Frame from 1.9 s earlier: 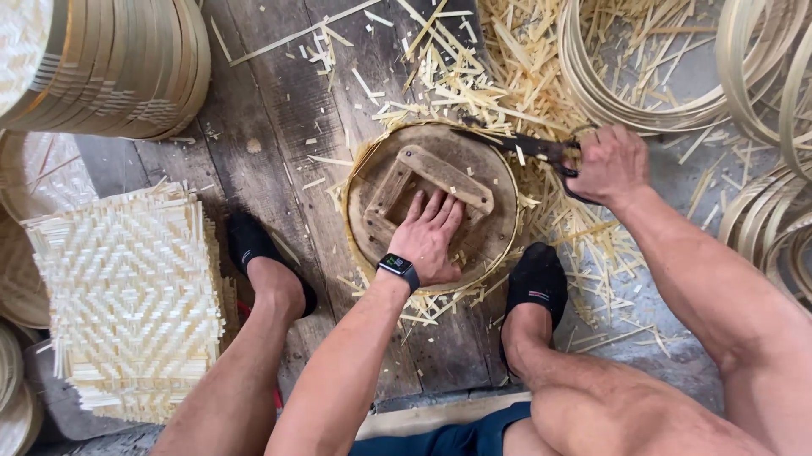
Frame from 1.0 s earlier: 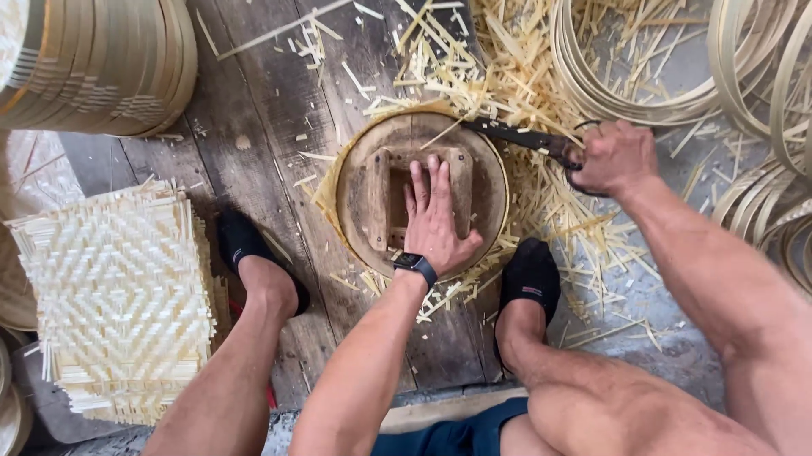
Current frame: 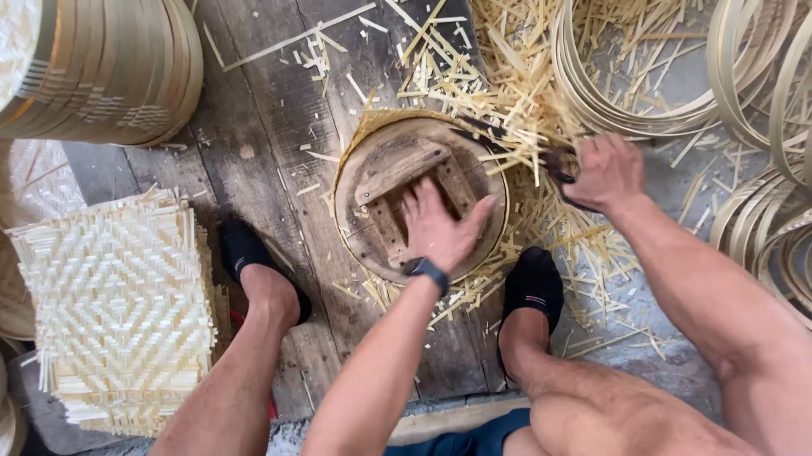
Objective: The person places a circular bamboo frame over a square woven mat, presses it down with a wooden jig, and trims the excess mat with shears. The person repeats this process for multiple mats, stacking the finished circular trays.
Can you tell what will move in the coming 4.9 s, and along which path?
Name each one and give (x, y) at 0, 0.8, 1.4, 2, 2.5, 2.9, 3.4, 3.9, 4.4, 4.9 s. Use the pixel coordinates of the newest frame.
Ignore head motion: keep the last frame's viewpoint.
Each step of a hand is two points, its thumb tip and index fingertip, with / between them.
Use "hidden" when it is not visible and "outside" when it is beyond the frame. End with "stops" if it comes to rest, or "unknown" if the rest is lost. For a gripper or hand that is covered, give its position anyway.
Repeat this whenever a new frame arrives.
black metal shears: (543, 152) (541, 139) (545, 152) (525, 145) (567, 124) (547, 199) (596, 178) stops
round wooden jig: (420, 200) (425, 199) (428, 204) (423, 206) (426, 209) (434, 212) stops
round woven bamboo tray: (420, 199) (425, 199) (428, 204) (424, 206) (426, 209) (435, 212) stops
left hand: (493, 225)/(447, 172) (476, 244)/(442, 182) (440, 274)/(459, 211) (412, 269)/(446, 230) (416, 270)/(454, 235) (447, 276)/(463, 235) (481, 131)/(473, 122) (474, 134)/(457, 124) (390, 159)/(377, 155) (358, 231)/(356, 232)
right hand: (569, 163)/(589, 154) (561, 155)/(580, 150) (568, 159)/(590, 155) (537, 159)/(568, 144) (577, 153)/(609, 165) (556, 221)/(574, 215) (536, 201)/(544, 193) (518, 202)/(524, 203) (512, 228)/(519, 222) (515, 225)/(522, 218)

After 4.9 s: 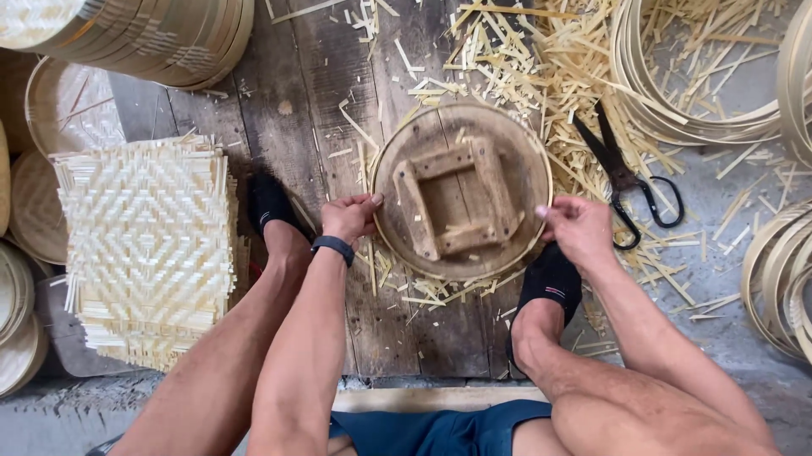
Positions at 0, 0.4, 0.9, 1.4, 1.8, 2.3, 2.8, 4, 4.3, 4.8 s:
round wooden jig: (462, 193) (467, 172) (465, 174) (537, 169) (615, 177) (491, 165) (457, 177) hidden hidden (438, 172)
round woven bamboo tray: (462, 193) (468, 174) (465, 177) (390, 140) (412, 107) hidden hidden hidden hidden hidden
square woven bamboo mat: (146, 236) (146, 236) (146, 236) (146, 236) (146, 236) (146, 236) (138, 245) (439, 174) (432, 180) (470, 205)
left hand: (378, 198)/(375, 200) (435, 254)/(419, 252) (405, 217)/(398, 218) (335, 188)/(338, 172) (406, 176)/(415, 175) (288, 165)/(255, 142) (182, 223)/(185, 228) (421, 239)/(409, 223) (375, 197)/(364, 199) (472, 266)/(474, 257)
right hand: (538, 210)/(545, 205) (542, 215)/(546, 215) (511, 171)/(524, 153) (619, 146)/(563, 122) (713, 195)/(666, 174) (591, 153)/(538, 132) (553, 210)/(527, 185) (533, 180)/(538, 167) (515, 183)/(542, 150) (456, 227)/(443, 194)

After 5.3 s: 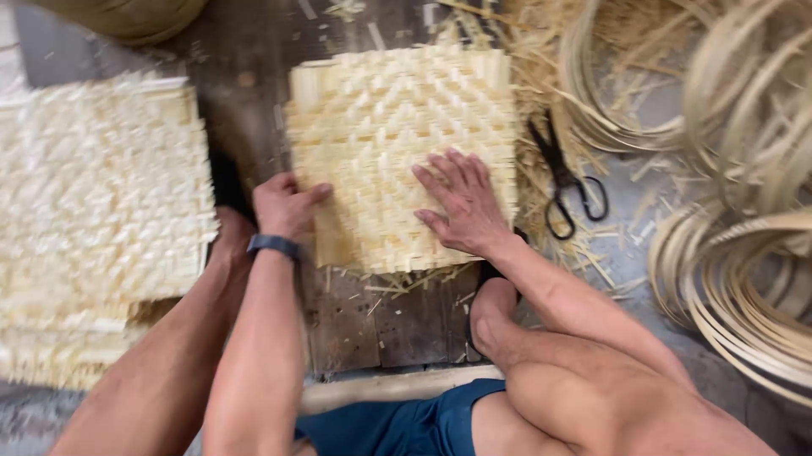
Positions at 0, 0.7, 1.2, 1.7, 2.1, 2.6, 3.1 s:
square woven bamboo mat: (403, 158) (418, 171) stops
thin bamboo hoop: hidden (652, 15) outside (492, 82) (579, 423) (534, 393) (445, 262)
left hand: (328, 190)/(316, 182) (308, 183)/(241, 160) (455, 100)/(478, 65) (478, 182)/(473, 149) (463, 318)/(480, 304) (365, 291)/(399, 351) (306, 219)/(350, 260)
right hand: (430, 207)/(429, 162) (602, 67)/(602, 64) outside (519, 298)/(539, 193) (475, 319)/(550, 270) (395, 350)/(447, 319) (513, 191)/(520, 150)

